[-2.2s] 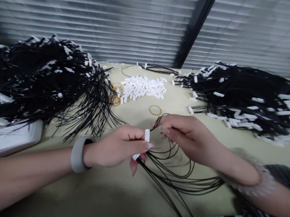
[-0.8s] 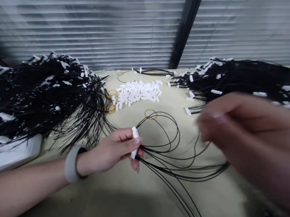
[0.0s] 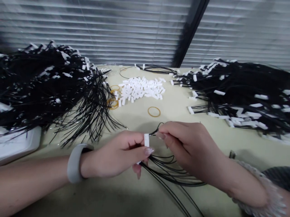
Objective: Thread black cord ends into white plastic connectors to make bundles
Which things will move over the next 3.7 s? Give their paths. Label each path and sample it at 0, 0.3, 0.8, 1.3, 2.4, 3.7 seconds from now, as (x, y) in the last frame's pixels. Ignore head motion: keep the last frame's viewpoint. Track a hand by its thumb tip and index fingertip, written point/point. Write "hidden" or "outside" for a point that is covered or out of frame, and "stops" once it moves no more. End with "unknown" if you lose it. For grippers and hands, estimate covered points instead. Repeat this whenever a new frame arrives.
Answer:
black cord bundle with white connectors: (155, 159) (155, 159) (156, 162) (158, 146) (155, 138) (157, 157)
left hand: (154, 149)/(146, 159) (154, 151)/(146, 161) (153, 153)/(146, 165) (148, 134)/(146, 143) (147, 128)/(144, 139) (152, 145)/(148, 154)
right hand: (167, 136)/(166, 145) (164, 138)/(167, 147) (157, 139)/(163, 150) (188, 110)/(189, 105) (243, 96)/(261, 46) (179, 134)/(170, 139)

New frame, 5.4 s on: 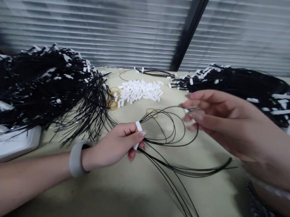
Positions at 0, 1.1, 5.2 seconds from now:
black cord bundle with white connectors: (155, 142) (153, 138) (154, 130)
right hand: (198, 109)/(193, 101) (185, 117)/(176, 117) (159, 140)/(164, 149)

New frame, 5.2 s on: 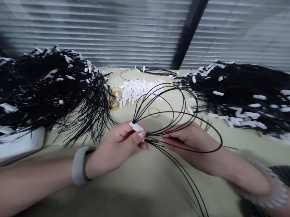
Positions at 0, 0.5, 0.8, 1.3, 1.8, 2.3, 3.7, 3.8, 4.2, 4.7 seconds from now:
black cord bundle with white connectors: (156, 130) (154, 125) (154, 122) (158, 133) (159, 137) (157, 140) (154, 121) (153, 121) (153, 120) (163, 130)
left hand: (145, 132)/(146, 137) (142, 124)/(144, 130) (142, 123)/(143, 132) (151, 136)/(149, 144) (155, 143)/(151, 149) (155, 145)/(150, 156) (142, 120)/(141, 128) (141, 120)/(141, 127) (141, 121)/(142, 129) (149, 130)/(148, 138)
right hand: (163, 140)/(167, 149) (185, 118)/(182, 120) (245, 83)/(234, 62) (177, 129)/(174, 134) (175, 132)/(173, 140) (168, 139)/(160, 144) unknown

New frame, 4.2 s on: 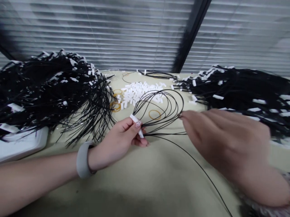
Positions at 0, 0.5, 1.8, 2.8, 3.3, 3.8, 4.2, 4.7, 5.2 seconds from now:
black cord bundle with white connectors: (154, 122) (164, 132) (160, 137) (158, 139) (159, 130) (155, 124) (156, 124) (151, 116) (157, 126)
left hand: (142, 122)/(143, 130) (149, 132)/(149, 140) (150, 141)/(151, 150) (151, 144)/(150, 155) (146, 129)/(145, 137) (144, 125)/(143, 131) (144, 126)/(144, 131) (139, 120)/(140, 125) (145, 127)/(145, 134)
right hand: (193, 120)/(191, 125) (225, 104)/(219, 92) (178, 136)/(183, 147) (161, 140)/(161, 150) (189, 108)/(191, 116) unknown

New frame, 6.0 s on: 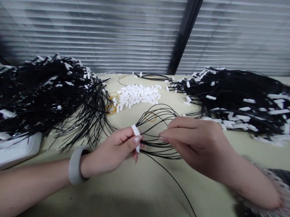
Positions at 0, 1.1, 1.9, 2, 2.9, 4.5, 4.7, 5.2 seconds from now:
black cord bundle with white connectors: (151, 136) (152, 138) (152, 139) (152, 139) (151, 143) (148, 124) stops
left hand: (142, 137)/(142, 144) (143, 141)/(143, 149) (144, 143)/(142, 152) (144, 144)/(143, 152) (146, 145)/(142, 157) (136, 125)/(137, 132) stops
right hand: (174, 138)/(168, 147) (171, 140)/(158, 143) (172, 140)/(161, 148) (173, 141)/(160, 147) (163, 144)/(161, 152) (165, 145)/(171, 148) (168, 144)/(169, 153) (189, 134)/(186, 145)

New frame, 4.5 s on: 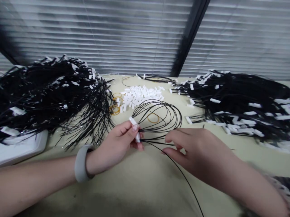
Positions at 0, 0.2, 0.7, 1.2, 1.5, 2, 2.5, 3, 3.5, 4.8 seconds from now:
black cord bundle with white connectors: (152, 125) (152, 125) (151, 124) (155, 129) (156, 135) (156, 138) (155, 140) (153, 127) (139, 115) (152, 138)
left hand: (140, 126)/(141, 132) (140, 128)/(142, 134) (139, 127)/(140, 134) (142, 130)/(143, 138) (144, 137)/(147, 144) (145, 143)/(147, 152) (147, 144)/(147, 155) (138, 127)/(142, 134) (130, 117)/(132, 124) (144, 137)/(146, 147)
right hand: (168, 146)/(174, 150) (171, 145)/(172, 155) (193, 136)/(190, 147) unknown

